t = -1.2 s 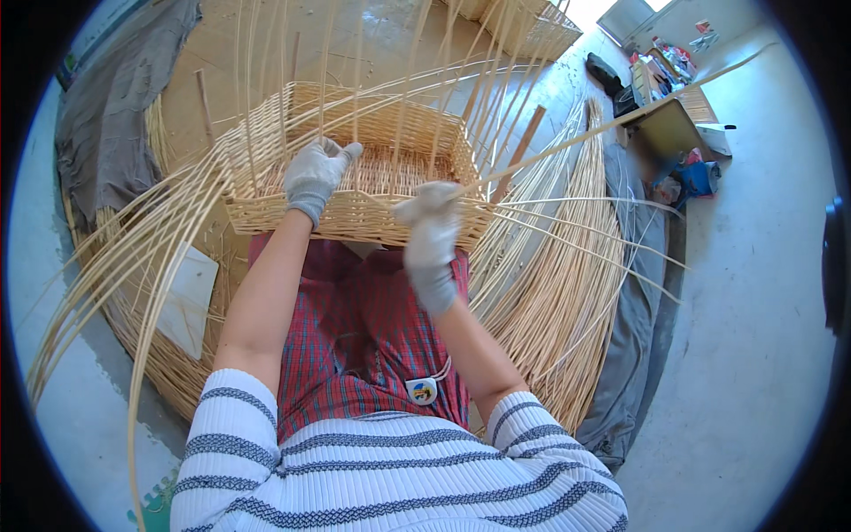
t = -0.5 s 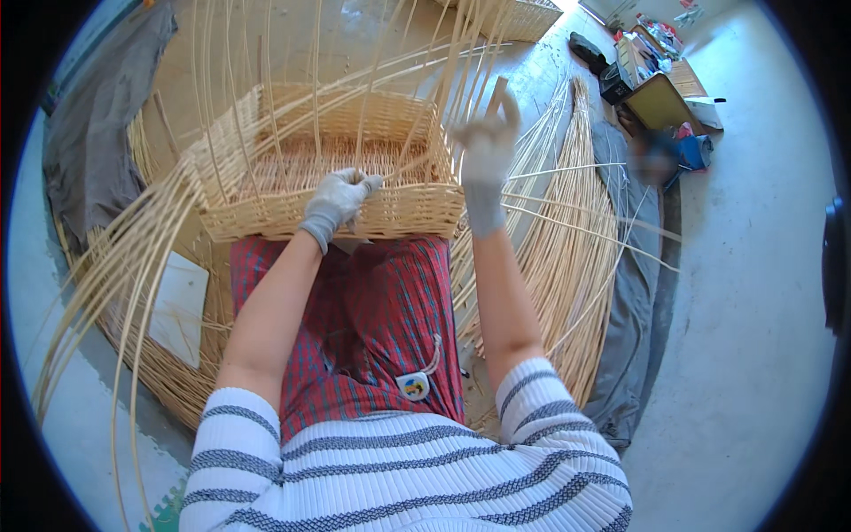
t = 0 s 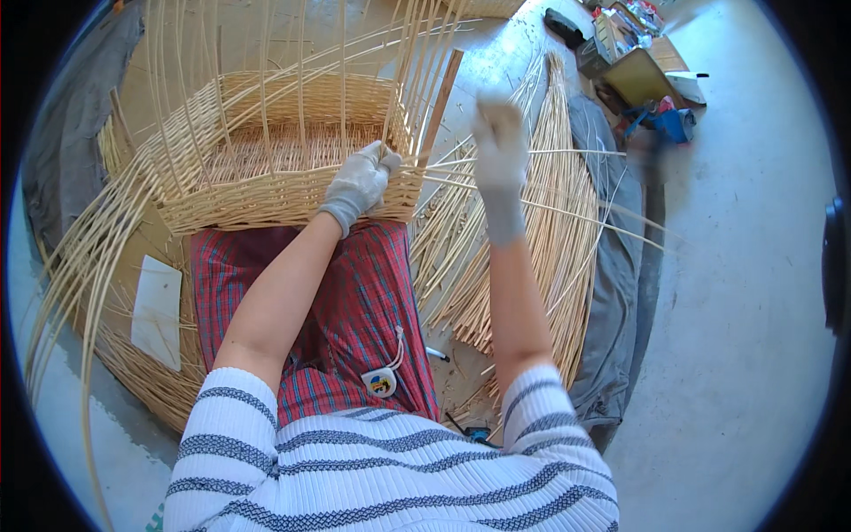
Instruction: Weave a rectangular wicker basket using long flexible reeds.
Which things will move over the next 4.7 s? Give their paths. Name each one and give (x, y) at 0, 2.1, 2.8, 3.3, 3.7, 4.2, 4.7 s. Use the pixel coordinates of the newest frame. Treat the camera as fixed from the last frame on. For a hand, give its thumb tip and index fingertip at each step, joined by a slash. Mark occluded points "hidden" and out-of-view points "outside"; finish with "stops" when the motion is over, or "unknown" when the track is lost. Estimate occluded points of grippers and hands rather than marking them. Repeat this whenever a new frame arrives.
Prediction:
rectangular wicker basket with protruding reeds: (290, 153) (271, 153) (281, 163) (266, 161) (295, 154) (274, 146) (305, 154)
left hand: (393, 156)/(390, 158) (449, 110)/(446, 78) (164, 278)/(158, 258) (92, 256)/(94, 233) (170, 226)/(161, 205) (211, 207)/(200, 194) (211, 202)/(206, 191)
right hand: (471, 116)/(482, 94) (417, 141)/(429, 136) (169, 393)/(145, 366) (276, 168)/(270, 200) (316, 172)/(315, 164) (208, 183)/(204, 161) (186, 42)/(224, 4)

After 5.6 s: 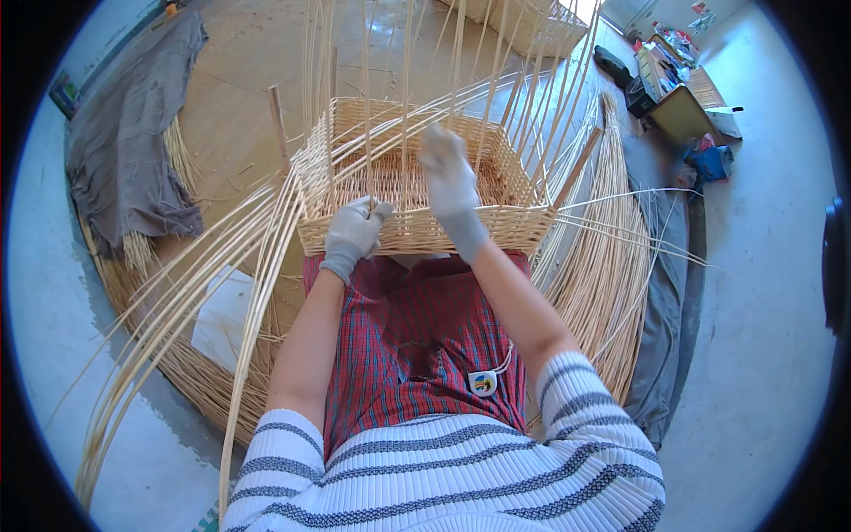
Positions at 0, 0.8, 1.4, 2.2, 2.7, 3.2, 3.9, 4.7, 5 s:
small tape measure: (483, 383) (483, 383) (483, 383) (483, 383) (514, 315) (600, 181) (621, 138) (602, 144) (595, 145)
left hand: (390, 206)/(384, 214) (384, 170)/(373, 169) (434, 199)/(425, 205) (496, 203)/(481, 209) (493, 316)/(489, 310) (450, 134)/(458, 128) (253, 90)/(265, 79) (255, 89)/(266, 82) (250, 95)/(258, 88)
right hand: (434, 149)/(440, 124) (530, 204)/(529, 206) (562, 219)/(566, 208) (559, 284)/(560, 273) (501, 330)/(514, 313) (567, 177)/(574, 164) (597, 128)/(598, 129) (568, 130)/(582, 112) (563, 137)/(577, 120)

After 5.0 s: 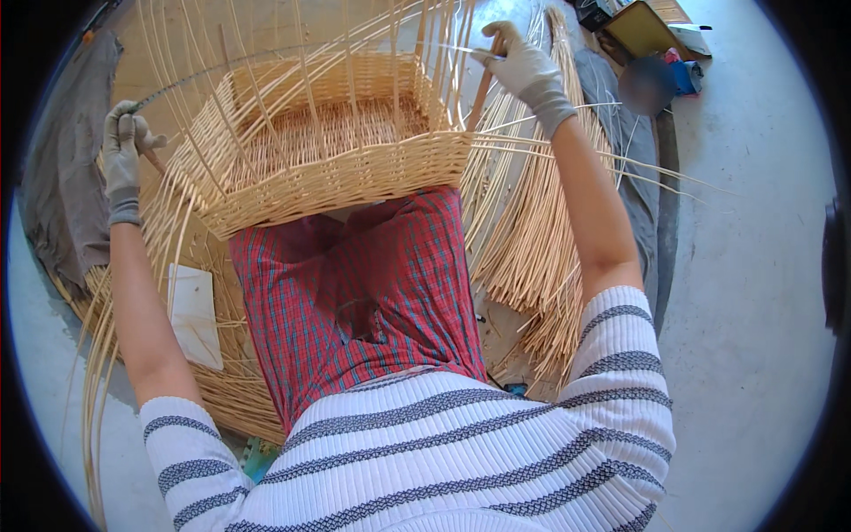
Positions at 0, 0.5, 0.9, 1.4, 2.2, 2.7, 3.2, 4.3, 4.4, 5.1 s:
rectangular wicker basket with protruding reeds: (326, 144) (327, 144) (319, 141) (321, 132) (334, 138) (320, 136) (338, 134) (340, 133) (333, 132) (335, 142)
small tape measure: (503, 56) (499, 55) (509, 58) (515, 55) (511, 70) (475, 208) (487, 246) stops
left hand: (130, 117)/(138, 105) (132, 114)/(139, 99) (139, 106)/(148, 91) (137, 105)/(148, 93) (130, 91)/(121, 79) (246, 236)/(236, 220) (232, 234)/(209, 202) stops
right hand: (474, 54)/(491, 33) (478, 50)/(496, 29) (486, 51)/(501, 35) (490, 57)/(498, 30) (499, 71)/(500, 85) (465, 206)/(467, 199) (203, 123)/(278, 107) unknown

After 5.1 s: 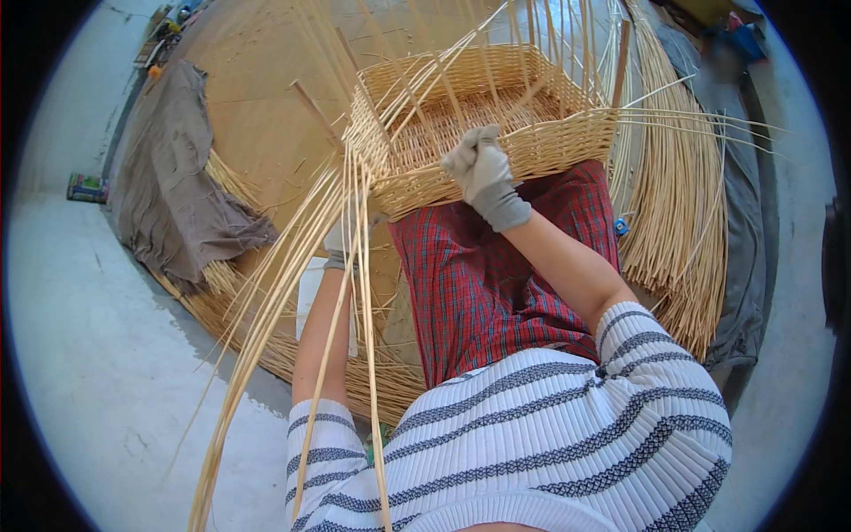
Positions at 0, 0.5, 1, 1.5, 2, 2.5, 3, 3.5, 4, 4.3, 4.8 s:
rectangular wicker basket with protruding reeds: (479, 130) (474, 123) (479, 116) (469, 121) (463, 118) (459, 121) (457, 121) (467, 122) (459, 128) (460, 123) (474, 81)
left hand: (384, 217)/(363, 188) (411, 191)/(389, 170) (417, 157)/(408, 161) (421, 145)/(402, 160) (471, 139)/(462, 144) (476, 127)/(458, 121) (526, 113)/(513, 123) (534, 97)/(520, 74) (561, 142)/(585, 113) (471, 211)/(469, 191) (237, 92)/(243, 70)
right hand: (483, 127)/(466, 138) (495, 138)/(495, 135) (448, 107)/(445, 88) (513, 122)/(504, 118) (529, 108)/(529, 94) (588, 136)/(584, 128) (605, 86)/(607, 71) (644, 103)/(645, 98) (614, 107)/(613, 98) (625, 98)/(627, 77) (624, 8)/outside

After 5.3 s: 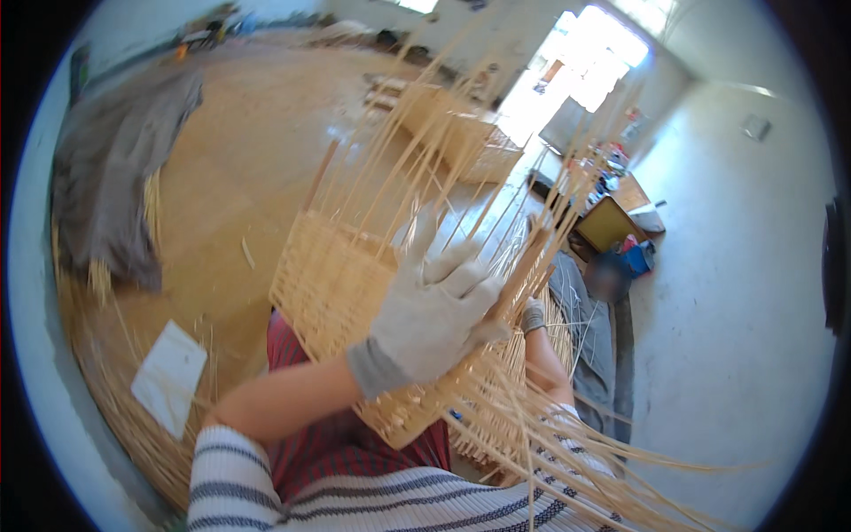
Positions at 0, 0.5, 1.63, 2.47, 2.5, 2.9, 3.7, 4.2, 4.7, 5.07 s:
rectangular wicker basket with protruding reeds: (392, 326) (383, 340) (364, 336) (368, 337) (365, 339) (381, 280) (332, 285) (331, 284) (341, 285) (344, 288)
left hand: (494, 309)/(490, 292) (444, 343)/(416, 354) (485, 325)/(452, 345) (459, 333)/(445, 345) (464, 335)/(445, 347) (409, 180)/(396, 187) (201, 262)/(219, 257) (225, 322)/(228, 310) (242, 314)/(237, 302) (248, 329)/(240, 312)
right hand: (528, 289)/(523, 295) (523, 263)/(520, 279) (498, 260)/(503, 272) (490, 265)/(495, 276) (489, 265)/(495, 276) (487, 272)/(485, 281) (447, 283)/(457, 276) (219, 378)/(206, 354) (206, 343)/(216, 333) (212, 349)/(226, 350)

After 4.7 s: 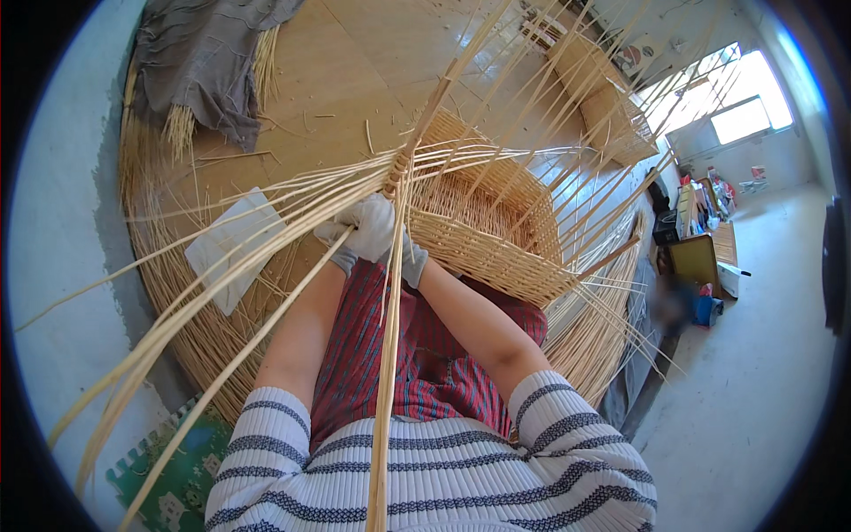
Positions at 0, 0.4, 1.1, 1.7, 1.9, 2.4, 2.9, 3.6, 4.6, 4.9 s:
rectangular wicker basket with protruding reeds: (479, 213) (481, 218) (500, 235) (481, 209) (485, 211) (473, 217) (477, 213) (484, 210) (477, 214) (484, 219)
left hand: (367, 211)/(362, 193) (369, 230)/(361, 205) (373, 191)/(392, 162) (363, 222)/(359, 200) (413, 208)/(386, 180) (404, 204)/(390, 181) (398, 200)/(386, 183) (452, 210)/(447, 214) (499, 231)/(480, 237) (529, 232)/(519, 224)
right hand: (325, 240)/(340, 231) (329, 248)/(345, 253) (334, 343)/(340, 329) (495, 227)/(495, 223) (491, 223)/(493, 220) (459, 131)/(459, 112) (537, 217)/(549, 201) (529, 173)/(540, 155) (580, 205)/(591, 189) (585, 309)/(584, 303)

